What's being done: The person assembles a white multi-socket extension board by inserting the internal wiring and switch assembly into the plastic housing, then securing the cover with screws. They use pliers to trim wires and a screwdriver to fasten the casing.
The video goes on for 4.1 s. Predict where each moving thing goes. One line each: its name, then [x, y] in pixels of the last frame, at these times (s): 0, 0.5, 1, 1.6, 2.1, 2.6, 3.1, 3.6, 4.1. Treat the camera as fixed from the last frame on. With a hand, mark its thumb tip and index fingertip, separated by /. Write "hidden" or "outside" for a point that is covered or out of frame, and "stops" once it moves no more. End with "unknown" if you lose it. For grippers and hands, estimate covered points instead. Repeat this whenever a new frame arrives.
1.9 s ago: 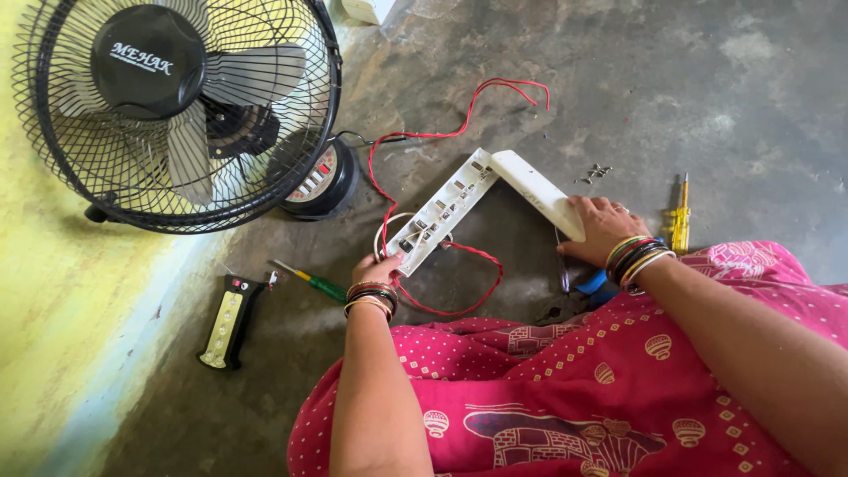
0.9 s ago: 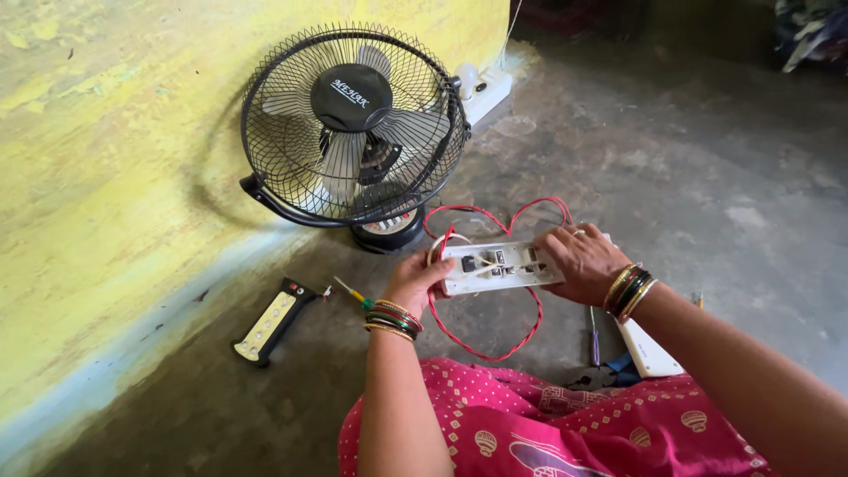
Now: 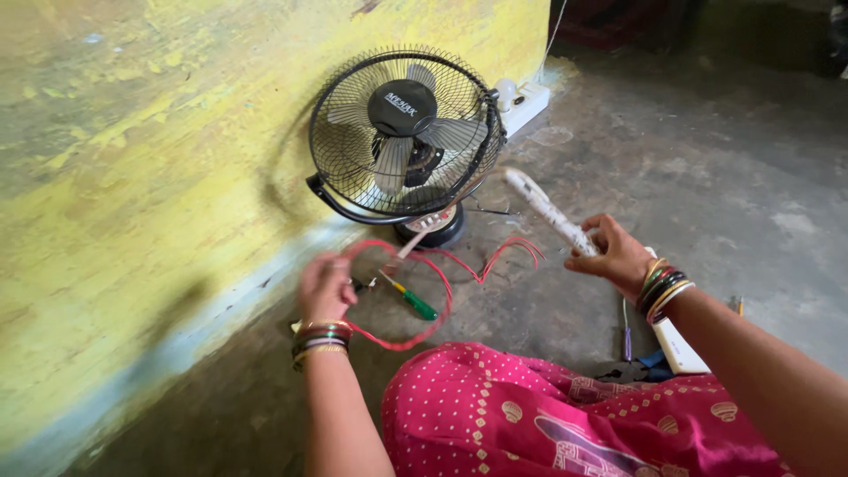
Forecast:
white extension board socket housing: [553, 215] [607, 196] [558, 210] [530, 208] [593, 185] [626, 180] [586, 180] [582, 165] [574, 181]
red twisted wire: [417, 261] [439, 242] [456, 261] [436, 256] [488, 244] [378, 244] [421, 249] [421, 249] [382, 245]
left hand: [338, 267]/[338, 261] [340, 229]/[348, 222] [381, 278]/[380, 272] [482, 256]/[482, 240] [458, 266]/[475, 257] [302, 263]/[298, 255] [450, 249]/[453, 254] [504, 278]/[490, 234] [442, 217]/[442, 210]
right hand: [566, 266]/[580, 232] [609, 246]/[632, 214] [572, 256]/[589, 223] [543, 253]/[554, 222] [592, 232]/[614, 209] [626, 237]/[651, 212] [591, 237]/[609, 201] [583, 218]/[590, 181] [580, 231]/[604, 200]

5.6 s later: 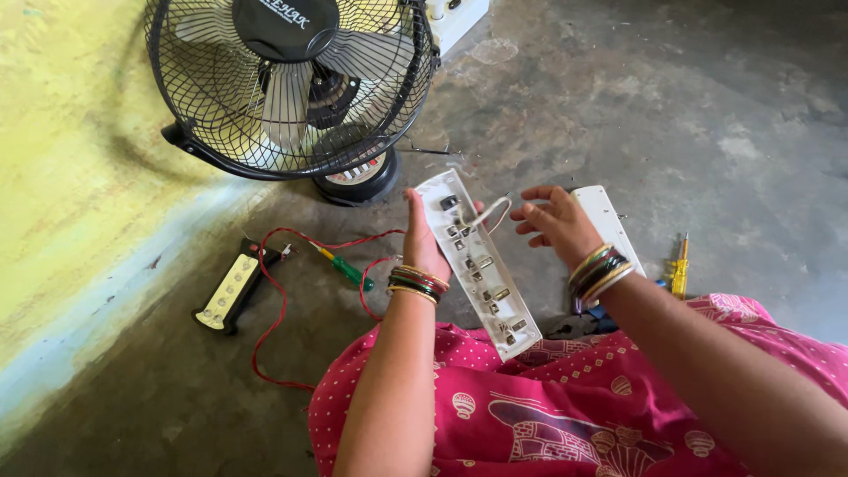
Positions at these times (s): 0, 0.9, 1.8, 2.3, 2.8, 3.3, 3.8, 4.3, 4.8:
white extension board socket housing: [477, 265] [485, 281] [458, 246] [450, 239] [453, 248] [454, 251] [461, 244] stops
white plastic back cover: [611, 238] [611, 238] [611, 238] [610, 246] [567, 212] [459, 221] [471, 212] [483, 221] [487, 226]
left hand: [404, 193]/[455, 185] [485, 212]/[512, 217] [397, 193]/[411, 185] [385, 195]/[401, 186] [398, 199]/[402, 191] [402, 199]/[405, 185] [396, 195]/[416, 173] [402, 190]/[414, 168] [419, 188]/[428, 168]
right hand: [524, 207]/[522, 197] [492, 184]/[498, 172] [498, 268]/[489, 259] [597, 254]/[623, 219] [572, 249]/[595, 206] [488, 270]/[492, 214] [490, 270]/[488, 209] [487, 269]/[486, 210] [486, 263]/[478, 198]

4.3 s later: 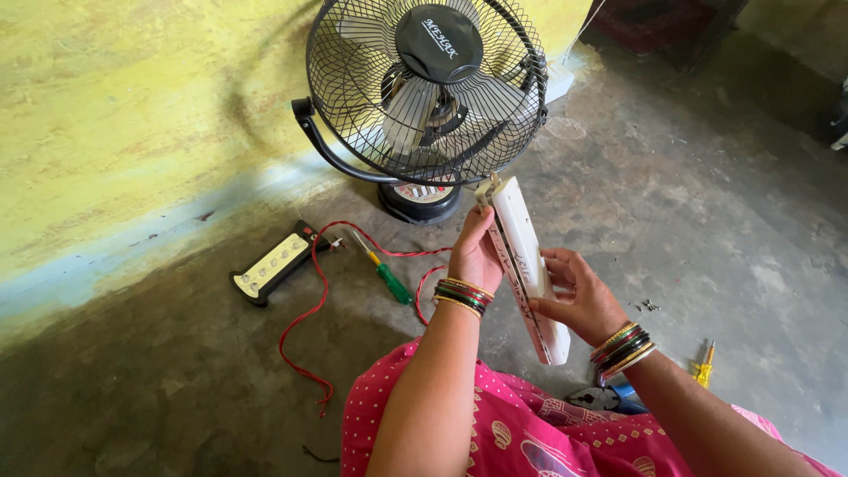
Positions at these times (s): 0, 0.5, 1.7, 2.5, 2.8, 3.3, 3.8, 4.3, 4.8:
white extension board socket housing: [514, 276] [517, 278] [514, 283] [511, 285] [511, 282] [504, 283] [508, 283] [505, 275] [528, 260]
white plastic back cover: [531, 265] [533, 271] [526, 275] [536, 272] [531, 272] [523, 279] [521, 277] [524, 269] [551, 253]
left hand: [485, 209]/[497, 196] [499, 213]/[505, 200] [504, 212]/[497, 208] [492, 208]/[497, 210] [496, 209]/[491, 207] [509, 214]/[502, 211] [496, 211]/[501, 209] [536, 231]/[518, 207] [568, 272]/[553, 204]
right hand: [533, 305]/[544, 254] [533, 300]/[541, 241] [531, 301]/[528, 251] [552, 287]/[527, 257] [539, 290]/[526, 255] [523, 300]/[520, 257] [520, 297]/[520, 250] [516, 300]/[535, 247] [519, 296]/[548, 230]

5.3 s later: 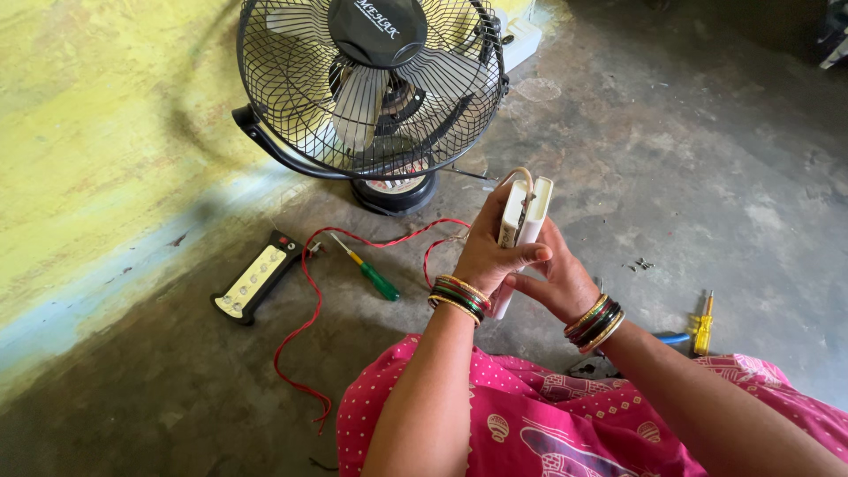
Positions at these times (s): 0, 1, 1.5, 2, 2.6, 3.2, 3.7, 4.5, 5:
white extension board socket housing: [507, 244] [495, 264] [455, 254] [472, 265] [545, 256] [614, 262] [578, 255] [574, 271] [573, 275]
white plastic back cover: [527, 238] [508, 263] [464, 244] [479, 247] [548, 249] [617, 256] [574, 268] hidden hidden
left hand: [543, 257]/[524, 184] [540, 250]/[503, 165] [432, 197]/[414, 192] [398, 207]/[409, 192] [468, 228]/[454, 194] [516, 240]/[507, 217] [495, 247]/[490, 208] [513, 268]/[497, 239] [512, 271]/[493, 246]
right hand: [507, 280]/[529, 206] [494, 292]/[510, 224] [497, 314]/[494, 236] [565, 262]/[550, 247] [640, 263]/[629, 244] [733, 284]/[718, 260] [669, 264]/[674, 260] [642, 277]/[630, 267] [639, 281]/[629, 271]

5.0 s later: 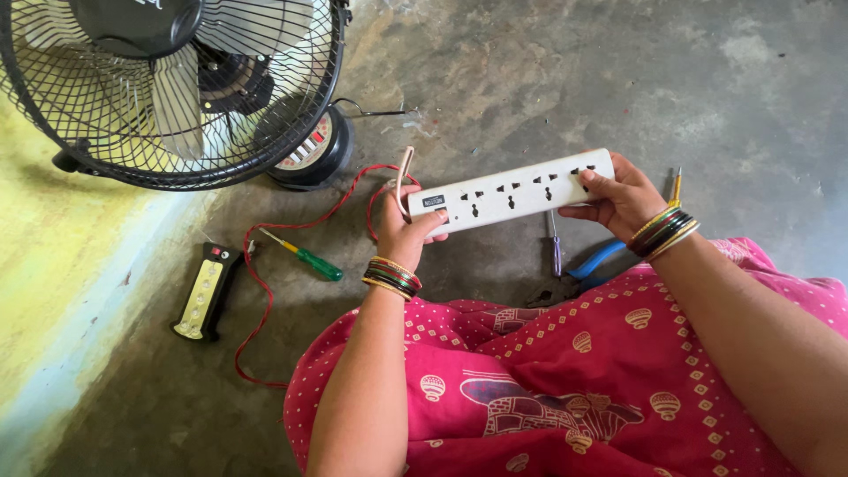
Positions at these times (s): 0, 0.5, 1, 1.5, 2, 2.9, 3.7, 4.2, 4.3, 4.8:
white extension board socket housing: [510, 192] [508, 193] [508, 195] [505, 195] [472, 177] [453, 182] stops
purple-handled screwdriver: [555, 246] [555, 246] [555, 246] [555, 246] [555, 246] [534, 180] [548, 171] [543, 186] [541, 188] [563, 173]
left hand: [440, 215]/[417, 191] [439, 216]/[416, 192] [443, 222]/[417, 193] [447, 224]/[421, 193] [420, 208]/[390, 185] [416, 209]/[383, 187] [416, 212]/[386, 190] stops
right hand: [587, 172]/[577, 162] [583, 170]/[574, 161] [583, 174]/[574, 164] [554, 200]/[593, 141] [551, 244]/[570, 236] [557, 187]/[553, 175] [575, 168]/[561, 168] [566, 183]/[557, 184] [566, 185]/[555, 186] [590, 175]/[571, 173]

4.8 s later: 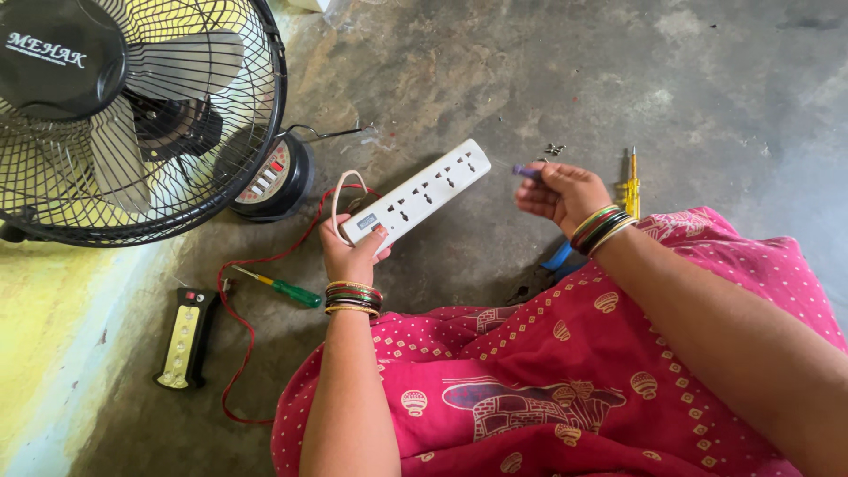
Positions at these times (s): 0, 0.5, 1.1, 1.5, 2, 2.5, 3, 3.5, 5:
white extension board socket housing: [416, 196] [414, 195] [410, 195] [422, 197] [435, 199] [443, 196] [430, 197] [431, 195] [456, 204]
purple-handled screwdriver: [521, 170] [507, 174] [511, 165] [486, 183] [468, 198] [472, 200] [494, 175] [483, 180] [545, 257]
left hand: [381, 228]/[347, 214] [379, 228]/[346, 216] [378, 227]/[345, 214] [386, 231]/[355, 213] [400, 236]/[370, 212] [411, 240]/[382, 211] [397, 235]/[365, 212] [399, 237]/[368, 213] [359, 222]/[386, 225]
right hand: [549, 167]/[531, 167] [533, 176]/[523, 173] [537, 163]/[532, 161] [518, 177]/[512, 170] [492, 204]/[487, 191] [496, 187]/[487, 197] [525, 160]/[518, 162] [503, 186]/[494, 173] [516, 193]/[523, 181]

